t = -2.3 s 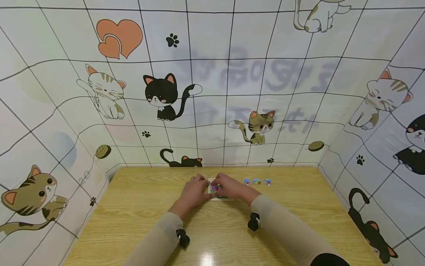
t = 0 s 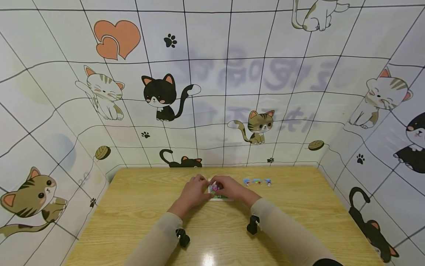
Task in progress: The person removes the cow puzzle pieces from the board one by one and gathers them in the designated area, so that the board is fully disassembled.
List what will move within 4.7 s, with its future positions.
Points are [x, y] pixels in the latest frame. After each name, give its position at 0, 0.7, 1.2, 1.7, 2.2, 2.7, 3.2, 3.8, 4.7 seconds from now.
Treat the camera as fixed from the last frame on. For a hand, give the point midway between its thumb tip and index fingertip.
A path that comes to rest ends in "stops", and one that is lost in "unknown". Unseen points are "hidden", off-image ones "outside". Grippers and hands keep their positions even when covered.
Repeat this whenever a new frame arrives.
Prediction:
pink cow-face puzzle piece: [215, 188] [215, 187] [215, 186] [219, 183] [226, 183] [233, 182] [241, 181] [249, 180] [251, 183]
right hand: [214, 189] [214, 188] [214, 187] [218, 183] [228, 183] [234, 183] [242, 182] [250, 181] [252, 184]

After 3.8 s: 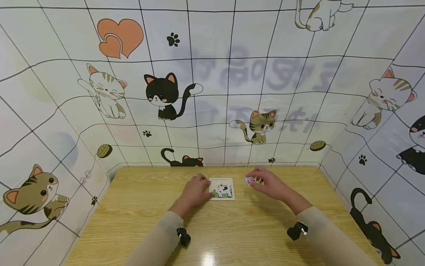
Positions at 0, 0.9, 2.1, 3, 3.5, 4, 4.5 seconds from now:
pink cow-face puzzle piece: [250, 180] [253, 183] [251, 190] stops
right hand: [251, 181] [254, 184] [253, 191] [253, 190] [254, 190] [249, 189] [228, 187]

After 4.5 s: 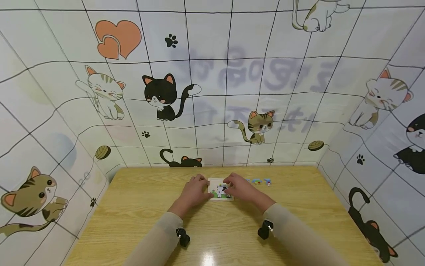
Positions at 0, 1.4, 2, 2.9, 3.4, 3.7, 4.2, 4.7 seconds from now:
white cow-body puzzle piece: [220, 189] [220, 189] [221, 188] [220, 187] [220, 186] [222, 183] [228, 181] [239, 181]
right hand: [227, 187] [221, 190] [221, 188] [222, 185] [222, 184] [224, 183] [231, 180] [241, 180]

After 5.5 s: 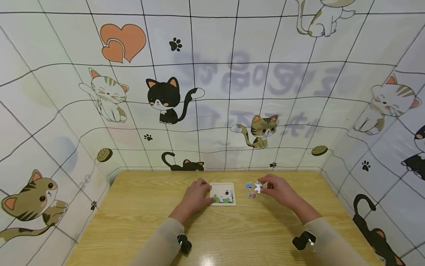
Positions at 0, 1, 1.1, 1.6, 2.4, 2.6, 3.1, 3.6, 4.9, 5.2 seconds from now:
white cow-body puzzle piece: [258, 188] [262, 192] stops
right hand: [261, 186] [265, 190] [265, 192] [265, 196] [264, 195] [264, 196] [266, 197] [265, 196] [230, 194] [229, 196]

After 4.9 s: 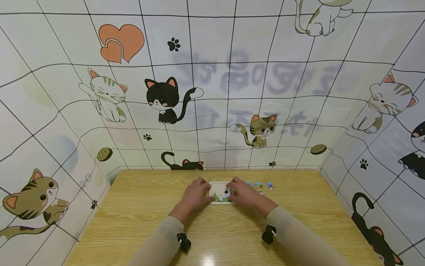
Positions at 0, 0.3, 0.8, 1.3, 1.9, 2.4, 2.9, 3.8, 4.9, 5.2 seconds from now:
black-spotted cow-rump puzzle piece: [228, 192] [228, 192] [228, 191] [228, 191] [228, 191] [229, 191] [230, 188] [244, 185] [266, 186] [268, 186]
right hand: [229, 193] [228, 195] [228, 194] [229, 193] [230, 192] [230, 192] [232, 189] [247, 186] [269, 186] [271, 186]

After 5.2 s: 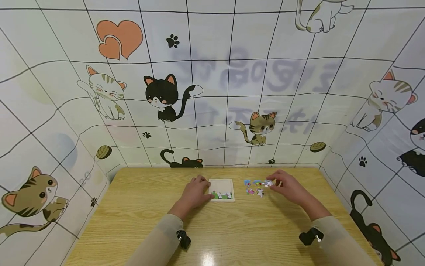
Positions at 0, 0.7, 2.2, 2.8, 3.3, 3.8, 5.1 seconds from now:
black-spotted cow-rump puzzle piece: [268, 184] [271, 186] [271, 192] [270, 192] [270, 192] hidden [270, 192]
right hand: [271, 184] [275, 186] [273, 192] [274, 192] [273, 192] [256, 190] [217, 195]

